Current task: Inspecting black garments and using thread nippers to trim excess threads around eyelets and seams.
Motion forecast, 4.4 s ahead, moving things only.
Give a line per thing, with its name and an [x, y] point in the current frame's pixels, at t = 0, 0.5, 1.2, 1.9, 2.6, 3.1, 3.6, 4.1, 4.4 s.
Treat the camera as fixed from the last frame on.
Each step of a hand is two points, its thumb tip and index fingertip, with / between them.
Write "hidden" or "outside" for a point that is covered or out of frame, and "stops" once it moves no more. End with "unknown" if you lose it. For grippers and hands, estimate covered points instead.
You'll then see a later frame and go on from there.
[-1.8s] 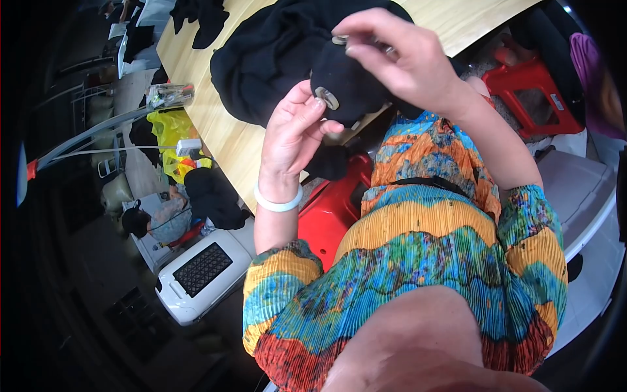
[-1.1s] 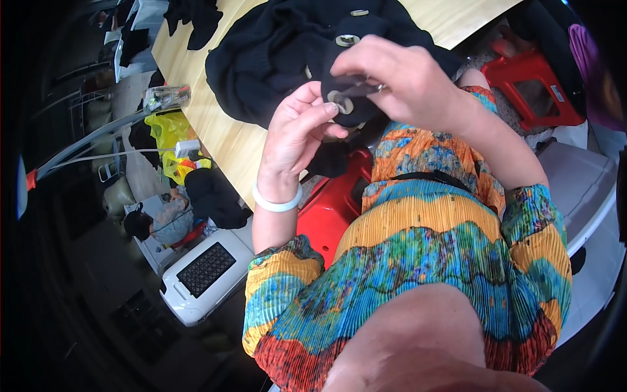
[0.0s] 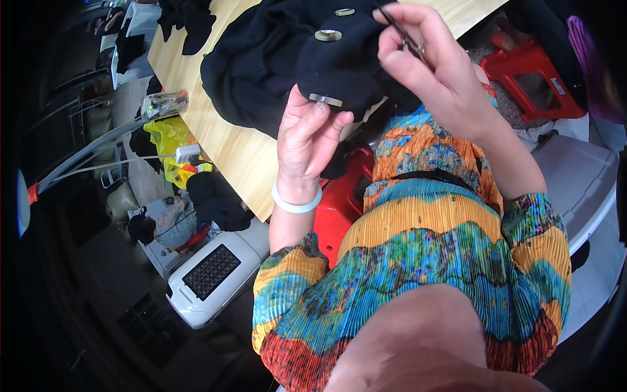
black buttoned cardigan: [289, 59] [304, 60] [303, 61] [293, 62] [292, 54] [287, 47] [294, 47] [284, 50] [286, 55]
metal thread nippers: [407, 39] [379, 117] [372, 107] [386, 84] [387, 55] [376, 40] outside [361, 55] [374, 54]
left hand: [321, 105]/[312, 73] [315, 113]/[305, 83] [327, 113]/[318, 89] [315, 104]/[321, 76] [318, 69]/[334, 69] [329, 87]/[318, 67] [319, 99]/[307, 64] [285, 84]/[306, 60] [277, 96]/[297, 62]
right hand: [389, 56]/[380, 25] [386, 134]/[378, 118] [369, 124]/[375, 104] [371, 109]/[372, 63] [367, 74]/[362, 37] outside [319, 4]/outside [338, 84]/[327, 40] [346, 88]/[336, 33]

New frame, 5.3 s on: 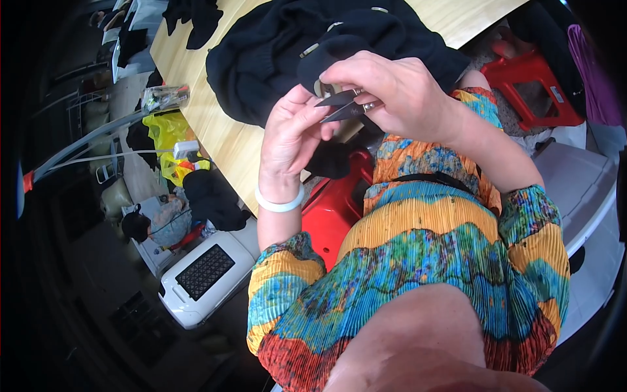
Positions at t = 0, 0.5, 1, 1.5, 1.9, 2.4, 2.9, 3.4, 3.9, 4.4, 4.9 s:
black buttoned cardigan: [299, 49] [314, 55] [326, 60] [329, 61] [327, 62] [316, 65] [300, 57] [289, 63] [303, 57] [305, 61] [319, 62]
metal thread nippers: [348, 104] [386, 66] [373, 113] [372, 117] [393, 81] [370, 72] [326, 63] [324, 38] [367, 80] [390, 41] [367, 116]
left hand: [318, 101]/[327, 84] [320, 111]/[320, 87] [327, 123]/[330, 98] [337, 122]/[340, 93] [318, 125]/[329, 88] [268, 76]/[286, 49] [270, 63]/[280, 50] [317, 86]/[318, 85] [300, 91]/[311, 78] [308, 107]/[317, 88] [305, 117]/[306, 84]
right hand: [356, 90]/[334, 74] [387, 87]/[383, 61] [376, 125]/[376, 108] [376, 128]/[377, 105] [385, 92]/[384, 80] [356, 88]/[344, 45] [316, 73]/[314, 38] [305, 65]/[311, 33] [350, 95]/[343, 59] [369, 53]/[365, 22] [369, 128]/[371, 117]

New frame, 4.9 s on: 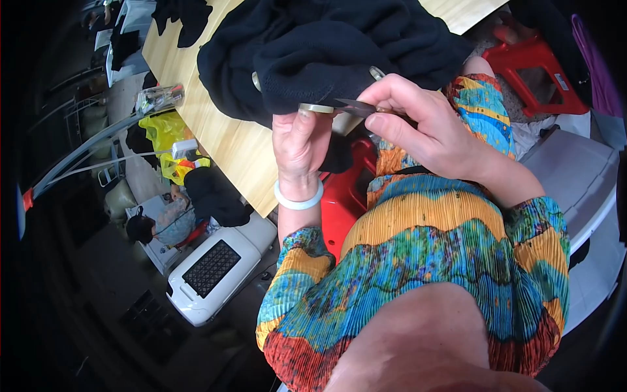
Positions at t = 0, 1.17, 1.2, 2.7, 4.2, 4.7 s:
black buttoned cardigan: [313, 54] [309, 57] [309, 57] [306, 61] [297, 26] [316, 19]
metal thread nippers: [367, 110] [357, 103] [355, 103] [375, 76] [389, 24] [418, 67]
left hand: [300, 114]/[301, 77] [310, 117]/[308, 82] [308, 116]/[307, 81] [223, 73]/[244, 39] [336, 46]/[353, 42] [320, 58]/[338, 40]
right hand: [371, 124]/[372, 111] [355, 115]/[357, 95] [354, 113]/[357, 94] [363, 101]/[340, 53] [398, 20]/outside [407, 79]/[406, 38]

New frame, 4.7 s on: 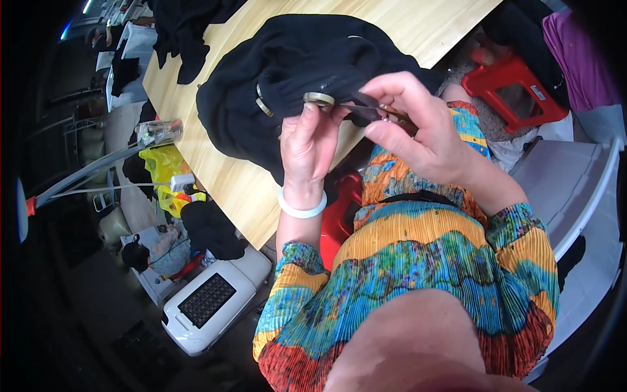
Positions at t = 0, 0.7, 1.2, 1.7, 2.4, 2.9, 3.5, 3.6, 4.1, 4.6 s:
black buttoned cardigan: [299, 73] [308, 79] [313, 75] [309, 77] [311, 76] [309, 83] [308, 91] [306, 88] [310, 73] [291, 80]
metal thread nippers: [380, 111] [419, 51] [372, 113] [366, 114] [364, 114] [401, 48] [424, 53] [422, 68] [376, 117] [417, 116]
left hand: [303, 107]/[317, 90] [317, 111]/[332, 96] [310, 122]/[319, 97] [313, 126]/[315, 98] [310, 122]/[321, 104] [307, 133]/[313, 97] [332, 137]/[329, 109] [340, 130]/[336, 105] [326, 113]/[342, 103] [281, 71]/[279, 62]
right hand: [372, 122]/[369, 87] [394, 69]/[398, 37] [372, 130]/[374, 112] [366, 129]/[369, 110] [361, 126]/[364, 109] [391, 75]/[392, 58] [403, 61]/[402, 49] [399, 78]/[397, 59] [372, 131]/[371, 110] [406, 130]/[404, 110]

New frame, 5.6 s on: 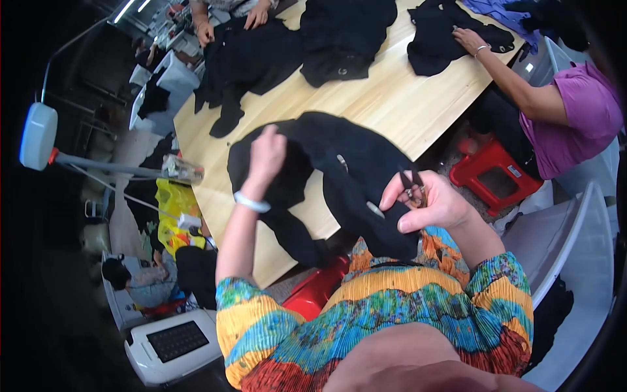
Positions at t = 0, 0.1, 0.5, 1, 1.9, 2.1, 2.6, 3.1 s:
black buttoned cardigan: [328, 162] [327, 157] [286, 109] outside [351, 26] stops
metal thread nippers: [414, 191] [411, 193] [426, 155] [429, 162] [473, 179] [529, 262] [534, 338] [484, 308]
black buttoned cardigan: hidden hidden hidden hidden [551, 315] [551, 315] [551, 315] [523, 294]
left hand: [278, 135]/[277, 133] [249, 121]/[257, 125] outside unknown
right hand: [399, 230]/[384, 202] [400, 237]/[382, 209] [417, 167]/[401, 157] [422, 169]/[412, 164] [468, 183]/[454, 184] [550, 255]/[538, 250] [536, 334]/[530, 335] [485, 299]/[480, 303]

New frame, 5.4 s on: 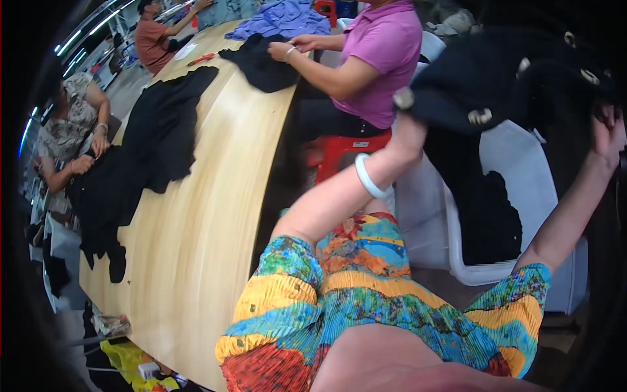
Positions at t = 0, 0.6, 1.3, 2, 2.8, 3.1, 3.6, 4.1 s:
metal thread nippers: hidden hidden [148, 170] [176, 195] [218, 129] [275, 224] [252, 213] hidden
black buttoned cardigan: [500, 93] [234, 64] [135, 209] [187, 247] [200, 233] [217, 237] [212, 235] [222, 232]

